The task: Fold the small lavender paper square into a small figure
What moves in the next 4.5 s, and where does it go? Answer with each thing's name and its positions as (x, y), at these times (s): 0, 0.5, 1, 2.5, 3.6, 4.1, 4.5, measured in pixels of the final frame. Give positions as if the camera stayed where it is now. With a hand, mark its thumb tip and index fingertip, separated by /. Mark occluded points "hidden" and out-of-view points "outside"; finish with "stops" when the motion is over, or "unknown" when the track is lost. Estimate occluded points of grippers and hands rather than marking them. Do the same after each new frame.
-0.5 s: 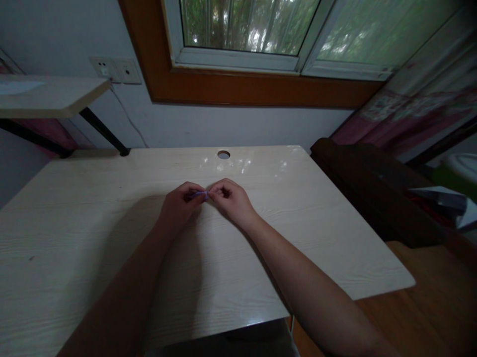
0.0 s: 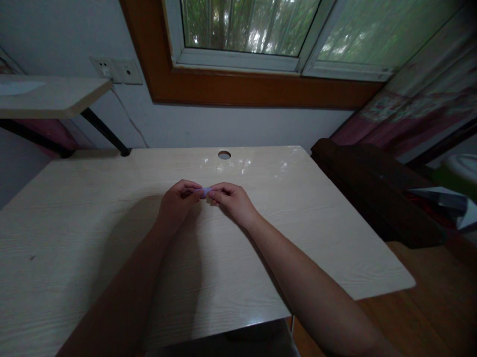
left hand: (205, 192)/(200, 190) (206, 194)/(201, 193) (208, 197)/(204, 191) (212, 202)/(208, 192) (210, 198)/(209, 199) stops

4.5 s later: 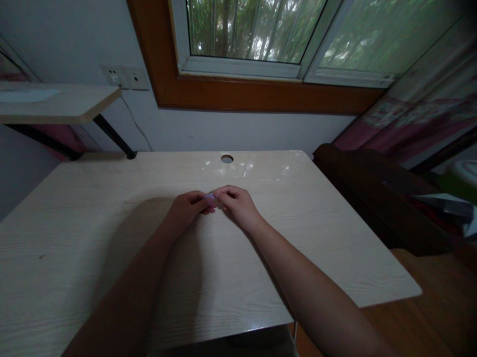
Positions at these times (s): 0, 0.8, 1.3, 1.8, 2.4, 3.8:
small lavender folded paper: (210, 197) (208, 188) (208, 189) (209, 188) (203, 192) (202, 194)
left hand: (214, 199)/(214, 203) (206, 194)/(201, 185) (208, 194)/(206, 200) stops

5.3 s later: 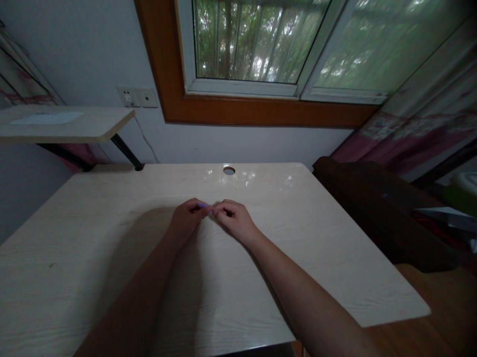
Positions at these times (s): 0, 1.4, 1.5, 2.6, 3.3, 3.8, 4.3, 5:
small lavender folded paper: (204, 206) (206, 205) (208, 205) (210, 209) (214, 202) (214, 202) (214, 204) (214, 210)
left hand: (210, 209)/(210, 211) (209, 205)/(208, 202) (210, 208)/(209, 198) (207, 203)/(205, 193) (211, 208)/(208, 198) (210, 208)/(209, 204) stops
right hand: (215, 211)/(213, 216) (218, 210)/(214, 211) (216, 210)/(214, 212) (211, 217)/(214, 216) (217, 209)/(218, 210) (217, 209)/(218, 210) (216, 211)/(215, 211) (217, 209)/(213, 205)

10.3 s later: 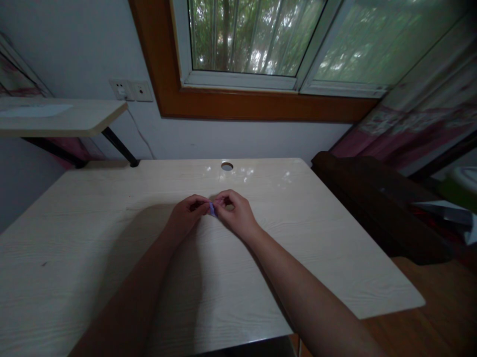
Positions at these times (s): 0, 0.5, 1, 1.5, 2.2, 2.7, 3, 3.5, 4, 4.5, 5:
left hand: (209, 205)/(211, 205) (209, 204)/(209, 204) (213, 209)/(211, 203) (207, 202)/(207, 201) stops

